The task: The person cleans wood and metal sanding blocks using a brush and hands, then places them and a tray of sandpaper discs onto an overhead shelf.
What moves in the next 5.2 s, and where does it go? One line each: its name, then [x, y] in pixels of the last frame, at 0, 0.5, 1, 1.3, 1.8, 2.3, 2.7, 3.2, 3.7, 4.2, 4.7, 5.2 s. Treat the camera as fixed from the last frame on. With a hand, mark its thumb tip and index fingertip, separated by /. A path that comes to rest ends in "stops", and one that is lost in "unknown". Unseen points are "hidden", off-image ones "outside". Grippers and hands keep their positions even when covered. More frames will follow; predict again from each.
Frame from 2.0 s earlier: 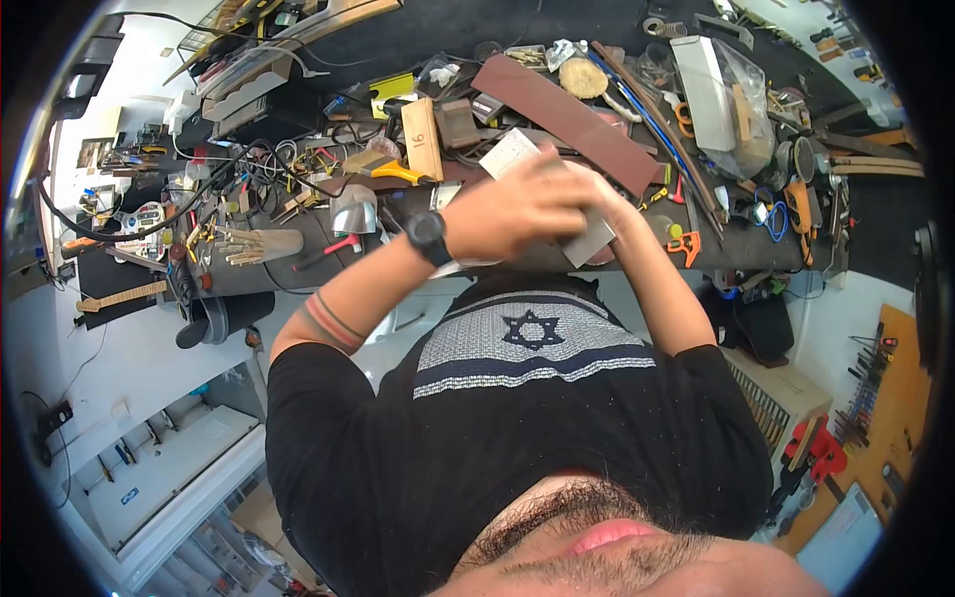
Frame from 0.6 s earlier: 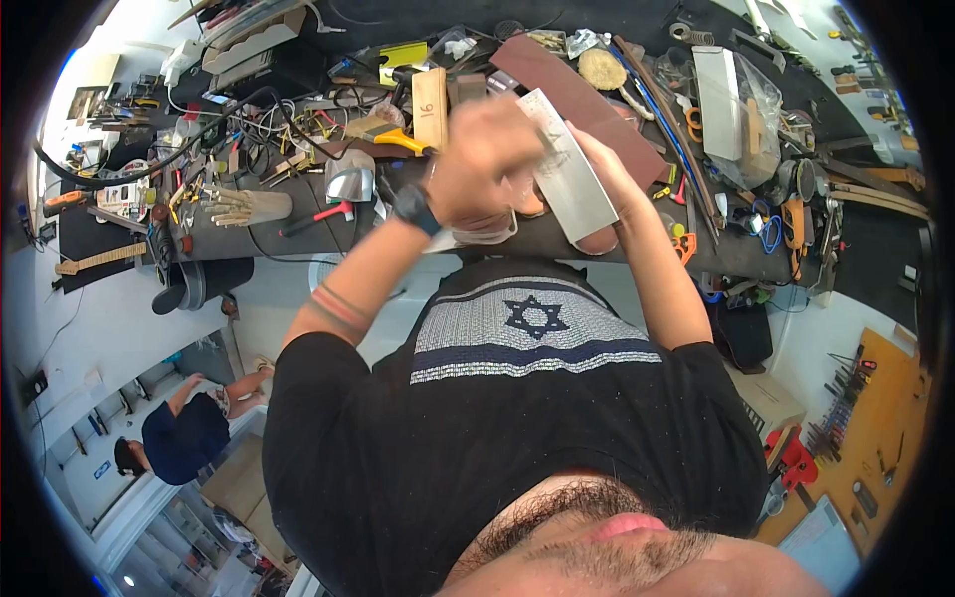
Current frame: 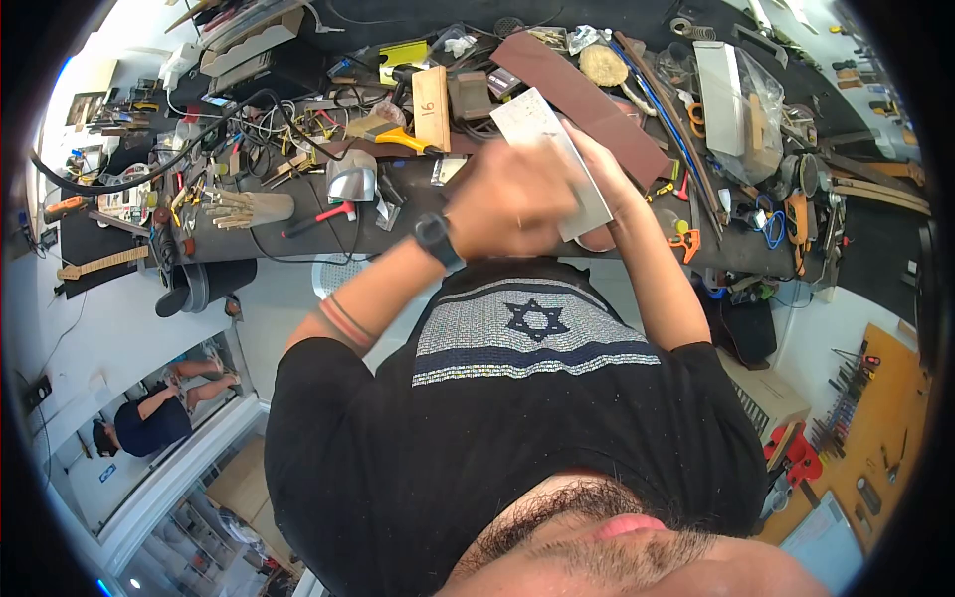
metal sanding block: [554, 164] [556, 181] [562, 188] [557, 168] [564, 168] [598, 175] [572, 151] [581, 157] [584, 164] [575, 146] [557, 135] [576, 168]
dark sanding sponge: hidden [523, 115] [515, 104] [509, 98] [414, 58] [421, 96] [446, 103] [482, 114] [526, 130] [593, 250] [537, 180] [485, 125]
left hand: [539, 194]/[546, 179] [551, 152]/[561, 127] [550, 174]/[566, 156] [528, 119]/[527, 96] [415, 63]/[414, 57] [413, 96]/[417, 90] [572, 216]/[580, 190] [553, 185]/[566, 168] [528, 148]/[526, 112] [591, 231]/[609, 209] [608, 225]/[645, 201] [529, 114]/[549, 93]
right hand: [566, 121]/[528, 130] [559, 127]/[523, 142] [564, 133]/[529, 146] [567, 122]/[526, 137] [584, 124]/[533, 137] [619, 124]/[558, 131] [590, 124]/[552, 134] [594, 107]/[553, 120] [593, 134]/[556, 149] [586, 127]/[557, 142] [578, 132]/[553, 146] [578, 133]/[562, 142]

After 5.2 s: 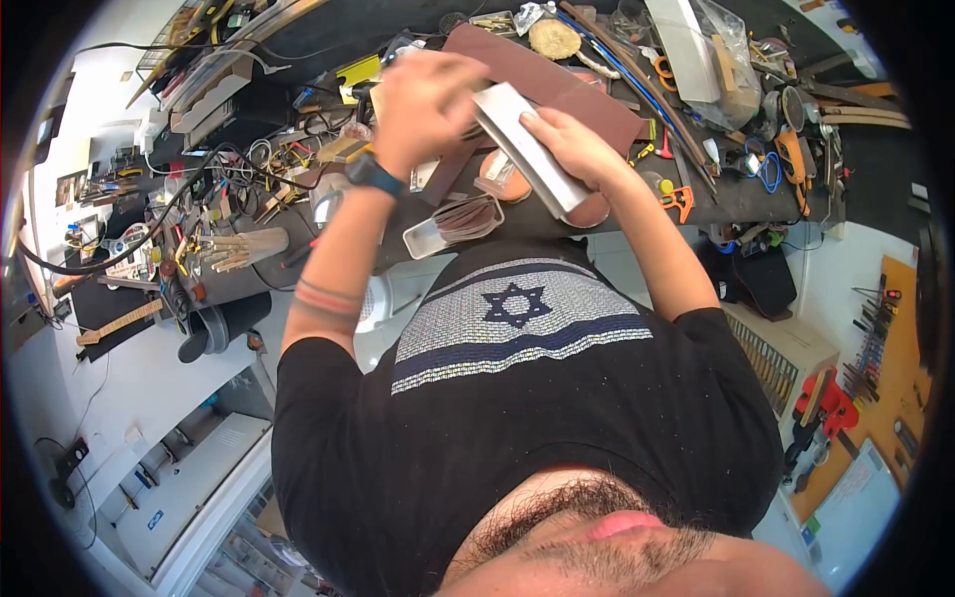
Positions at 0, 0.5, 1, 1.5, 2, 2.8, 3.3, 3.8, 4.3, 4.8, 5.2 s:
metal sanding block: [530, 149] [540, 158] [504, 128] [498, 127] [533, 153] [481, 125] [556, 196] [495, 123] [588, 131] [540, 161] [537, 158]
dark sanding sponge: [430, 128] [386, 98] [535, 219] [538, 221] [548, 202] [563, 172] [538, 160] [552, 207] [367, 83] [436, 69] [431, 86]
left hand: [467, 107]/[481, 81] [384, 102]/[386, 90] [540, 231]/[550, 197] [526, 211]/[541, 184] [484, 161]/[485, 138] [583, 191]/[575, 144] [547, 166]/[547, 131] [549, 199]/[564, 161] [368, 80]/[372, 63] [468, 84]/[475, 53] [469, 107]/[463, 80]
right hand: [521, 114]/[514, 126] [555, 122]/[516, 132] [527, 118]/[505, 134] [524, 123]/[500, 133] [532, 130]/[505, 135] [534, 156]/[519, 155] [529, 160]/[515, 170] [533, 139]/[514, 141] [633, 88]/[555, 88] [548, 115]/[511, 128] [540, 106]/[502, 127]

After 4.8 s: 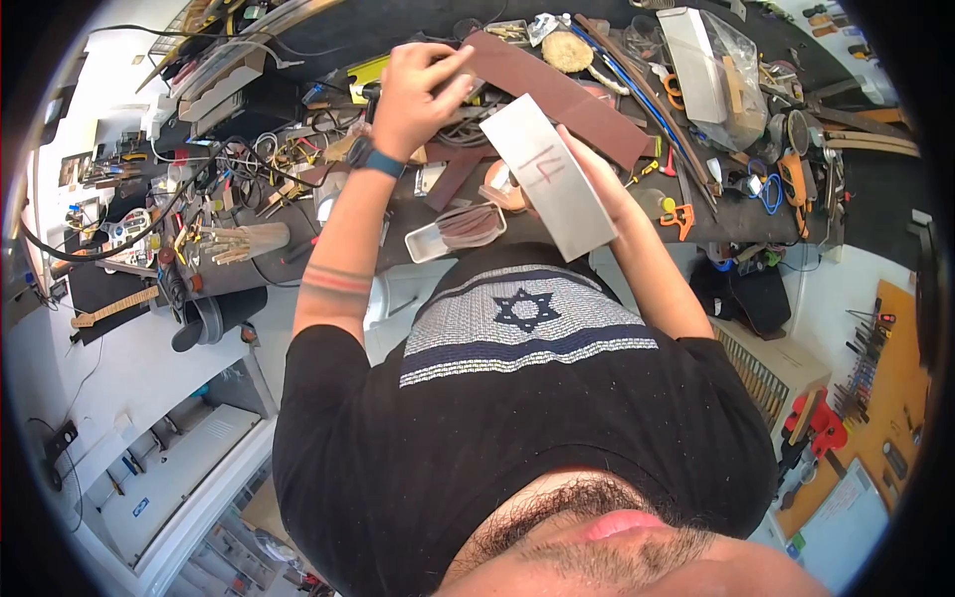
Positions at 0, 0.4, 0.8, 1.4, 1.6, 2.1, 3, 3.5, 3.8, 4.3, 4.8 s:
metal sanding block: [548, 175] [547, 172] [547, 161] [517, 128] [554, 137] [550, 131] [540, 160] [533, 159] [553, 170] [490, 156] [477, 121]
dark sanding sponge: [452, 78] [449, 94] [439, 77] [565, 181] [429, 78] [575, 226] [397, 82] hidden hidden hidden hidden
left hand: [483, 95]/[492, 64] [483, 118]/[478, 91] [473, 95]/[464, 68] [551, 217]/[562, 200] [445, 83]/[430, 70] [579, 227]/[587, 204] [398, 68]/[398, 69] [503, 161]/[500, 125] [471, 114]/[462, 95] [482, 187]/[481, 168] [453, 178]/[457, 157]
right hand: [559, 130]/[521, 140] [552, 121]/[512, 139] [552, 109]/[512, 136] [536, 103]/[499, 128] [565, 92]/[527, 109] [561, 128]/[537, 150] [580, 112]/[503, 126] [533, 120]/[484, 133] [565, 156]/[530, 151] [516, 160]/[514, 173] [499, 149]/[496, 133]

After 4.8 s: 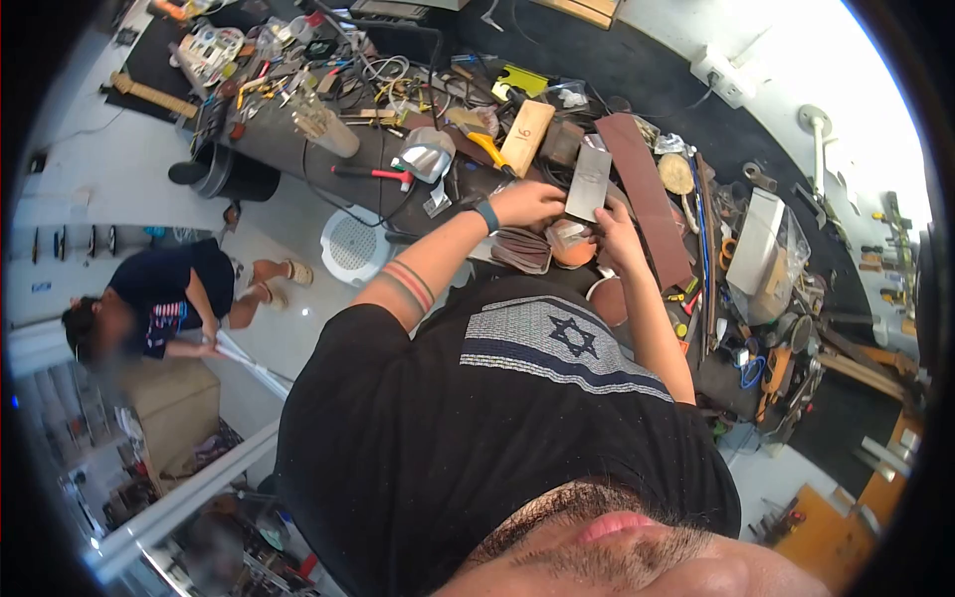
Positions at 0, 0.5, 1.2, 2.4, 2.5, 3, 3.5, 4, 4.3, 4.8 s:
left hand: [551, 205]/[563, 192] [488, 151]/[499, 150] [592, 219]/[619, 190] [504, 237]/[511, 228] [495, 235]/[501, 227] [454, 256]/[457, 246] [535, 322]/[536, 311] [562, 311]/[565, 297] [547, 306]/[553, 290] [470, 276]/[475, 261]
right hand: [596, 209]/[598, 196] [609, 238]/[635, 212] unknown

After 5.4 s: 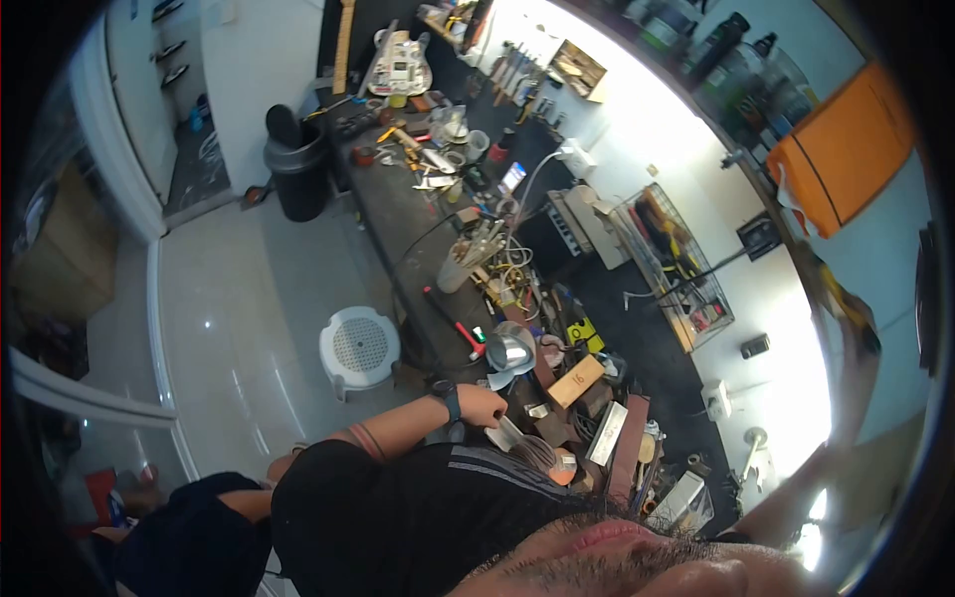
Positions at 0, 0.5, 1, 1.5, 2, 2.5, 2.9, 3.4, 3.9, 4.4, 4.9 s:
metal sanding block: [607, 433] [607, 433] [607, 433] [610, 428] [612, 421] [645, 412] [611, 428] [542, 384] [551, 388] [592, 416] [599, 442]
wooden sanding block marked 16: [576, 381] [576, 381] [576, 381] [576, 381] [576, 381] [576, 381] [576, 381] [575, 379] [582, 397] [616, 427] [616, 452]
yellow-handled brush: [846, 301] [734, 419] [623, 444] [621, 459] stops
white tray of sandpaper discs: [524, 443] [529, 445] [536, 451] [544, 457] stops
left hand: [496, 429]/[495, 420] [499, 431]/[499, 424] [544, 438]/[550, 426] [577, 439]/[577, 430] [598, 460]/[600, 456] [644, 407]/[649, 422] [634, 403]/[642, 430] [555, 372]/[569, 384] [575, 389]/[570, 376] [621, 429]/[618, 407] [617, 465]/[636, 422]
right hand: [842, 314]/[844, 291] [733, 449]/[740, 437] [612, 475]/[598, 467] [604, 450]/[630, 442] [604, 433]/[626, 434] [642, 430]/[656, 409] [666, 416]/[666, 410] [571, 390]/[569, 402] [595, 409]/[589, 408] [607, 464]/[628, 438] [631, 440]/[616, 427]

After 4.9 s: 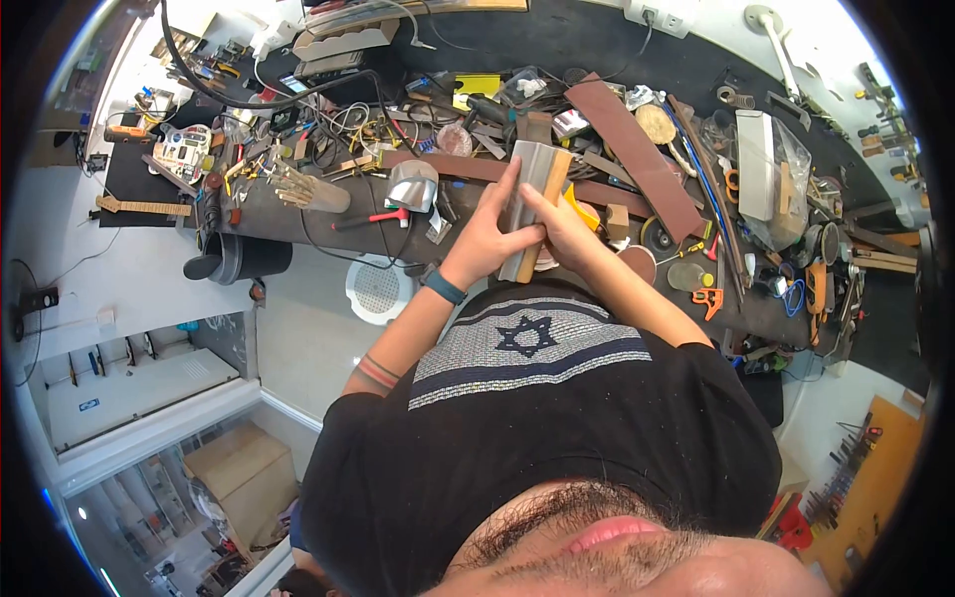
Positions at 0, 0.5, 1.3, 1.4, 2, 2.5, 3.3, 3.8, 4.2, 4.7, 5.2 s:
metal sanding block: [524, 206] [518, 171] hidden hidden hidden hidden hidden hidden hidden hidden hidden
wooden sanding block marked 16: [548, 201] [559, 143] hidden hidden hidden hidden hidden hidden hidden hidden hidden
right hand: [525, 188]/[518, 176] [533, 150]/[512, 145] [610, 237]/[584, 225] [618, 240]/[594, 228] [587, 247]/[575, 235] unknown

